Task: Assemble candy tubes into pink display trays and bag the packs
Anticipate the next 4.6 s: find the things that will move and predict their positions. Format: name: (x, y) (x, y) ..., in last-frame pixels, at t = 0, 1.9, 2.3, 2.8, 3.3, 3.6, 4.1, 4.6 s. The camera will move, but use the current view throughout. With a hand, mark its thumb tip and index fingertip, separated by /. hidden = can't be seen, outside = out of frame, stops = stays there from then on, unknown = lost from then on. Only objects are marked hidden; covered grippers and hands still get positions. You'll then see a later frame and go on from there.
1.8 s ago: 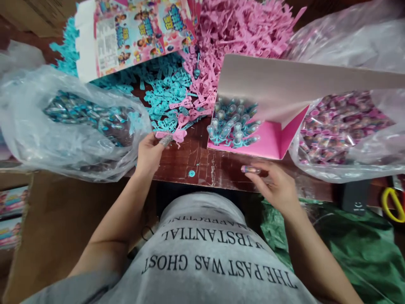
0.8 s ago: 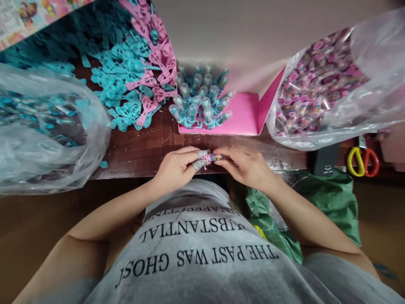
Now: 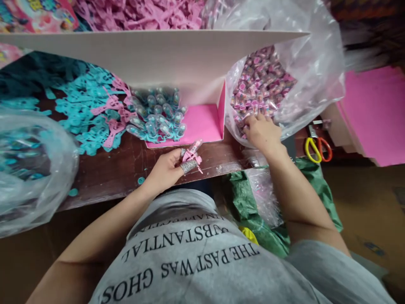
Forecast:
pink plastic toy holder: (192, 158) (195, 97) (190, 99) (190, 100) (193, 103) (187, 101) (188, 103) (190, 104)
pink plastic toy holder: hidden hidden hidden hidden hidden hidden (112, 123) (74, 122)
clear candy tube with pink cap: (196, 147) hidden (185, 87) (185, 92) (184, 97) stops
left hand: (201, 162)/(196, 161) (177, 117)/(185, 110) (172, 117)/(181, 105) (173, 118)/(185, 103) (103, 100)/(104, 94) (84, 86)/(95, 86) (123, 128)/(111, 120) (87, 141)/(97, 148)
right hand: (243, 127)/(244, 122) (197, 96)/(196, 101) (189, 94)/(189, 97) (196, 91)/(190, 89) (237, 92)/(235, 78) (186, 91)/(184, 91) (185, 97)/(185, 91) (247, 123)/(245, 116)

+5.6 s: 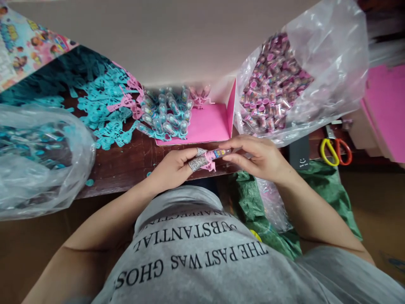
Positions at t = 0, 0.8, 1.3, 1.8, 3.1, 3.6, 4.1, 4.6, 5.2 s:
pink plastic toy holder: (208, 161) (209, 149) (216, 157) (216, 150) (210, 95) (218, 97) stops
clear candy tube with pink cap: (220, 154) (214, 138) (219, 144) (221, 132) (207, 89) (213, 89) stops
clear candy tube with pink cap: hidden hidden (225, 157) (230, 148) hidden hidden (227, 86) stops
clear candy tube with pink cap: hidden hidden hidden hidden hidden hidden hidden (272, 114) (204, 159)
left hand: (204, 161)/(205, 166) (216, 154)/(210, 152) (221, 161)/(218, 158) (216, 153)/(211, 160) (196, 104)/(204, 93) (189, 99)/(202, 94) (125, 87)/(105, 74) unknown
right hand: (224, 158)/(217, 150) (255, 122)/(254, 118) (233, 160)/(224, 153) (235, 167)/(225, 128) (216, 97)/(223, 87) (222, 89)/(222, 90) (261, 98)/(261, 90) (261, 118)/(262, 113) (204, 167)/(200, 158)

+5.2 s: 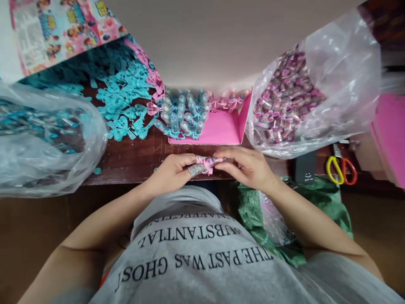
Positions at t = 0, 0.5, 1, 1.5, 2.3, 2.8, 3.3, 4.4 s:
pink plastic toy holder: (206, 165) (209, 167) (205, 156) (214, 153) (206, 154) (208, 156) (217, 105) (216, 110)
clear candy tube with pink cap: (218, 160) (217, 165) (214, 152) (218, 144) (213, 140) (217, 149) (223, 96) hidden
clear candy tube with pink cap: hidden hidden (280, 115) (248, 144) (225, 153) (222, 165) (226, 106) hidden
left hand: (204, 168)/(209, 170) (195, 168)/(208, 167) (206, 163)/(210, 162) (225, 160)/(217, 159) (217, 162)/(214, 158) (213, 172)/(213, 170) (151, 109)/(150, 96) (150, 143)/(136, 129)
right hand: (216, 168)/(214, 159) (218, 171)/(216, 164) (264, 118)/(267, 109) (252, 145)/(247, 138) (239, 160)/(237, 133) (219, 170)/(207, 160) (226, 112)/(226, 110) (214, 104)/(215, 107)

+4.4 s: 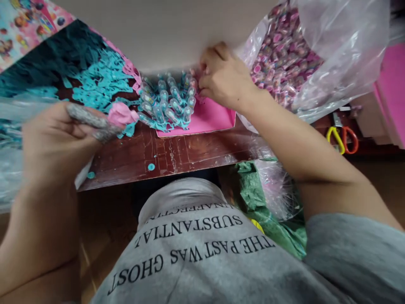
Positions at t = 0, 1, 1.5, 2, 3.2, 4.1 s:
pink plastic toy holder: (121, 116) (212, 147) (213, 146) (208, 147) (207, 147) (219, 90)
clear candy tube with pink cap: hidden (237, 137) (221, 143) (221, 141) (219, 135) (210, 78)
clear candy tube with pink cap: hidden hidden hidden (258, 106) (223, 149) (229, 80)
left hand: (132, 138)/(113, 124) (216, 152)/(219, 147) (201, 148)/(212, 143) (207, 150)/(210, 148) (218, 153)/(218, 145) (192, 91)/(199, 91)
right hand: (199, 84)/(201, 89) (238, 140)/(231, 132) (218, 151)/(215, 131) (254, 107)/(253, 116) (230, 146)/(225, 148) (225, 83)/(233, 81)

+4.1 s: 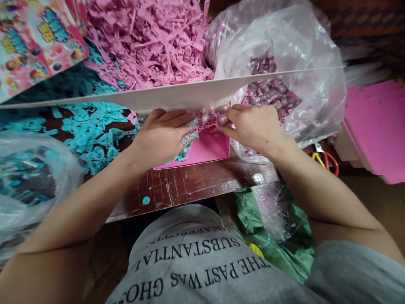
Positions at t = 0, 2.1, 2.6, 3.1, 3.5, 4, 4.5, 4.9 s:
pink plastic toy holder: hidden hidden (100, 165) (127, 189) (155, 204) (79, 230) (35, 233) (32, 234)
clear candy tube with pink cap: hidden hidden (260, 149) (199, 191) (159, 204) (62, 237) (2, 233) outside
right hand: (219, 124)/(226, 120) (263, 114)/(267, 110) (252, 153)/(250, 140) (201, 196)/(197, 186) (160, 209)/(154, 202) (119, 218)/(120, 199) (118, 221)/(115, 193) (74, 227)/(70, 214)

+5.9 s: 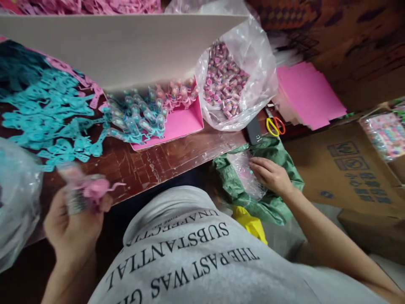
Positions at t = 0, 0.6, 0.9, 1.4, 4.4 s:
pink plastic toy holder: (98, 189) (183, 150) (193, 151) (187, 153) hidden
clear candy tube with pink cap: (72, 174) (186, 139) (196, 138) (197, 142) hidden
clear candy tube with pink cap: hidden (228, 106) (207, 147) (200, 151) hidden
left hand: (114, 184)/(113, 182) (192, 152)/(187, 154) (200, 155)/(196, 156) (189, 155)/(185, 158) unknown
right hand: (253, 167)/(247, 163) (225, 111)/(221, 103) (213, 150)/(207, 143) (202, 146)/(204, 154) (222, 97)/(230, 97)

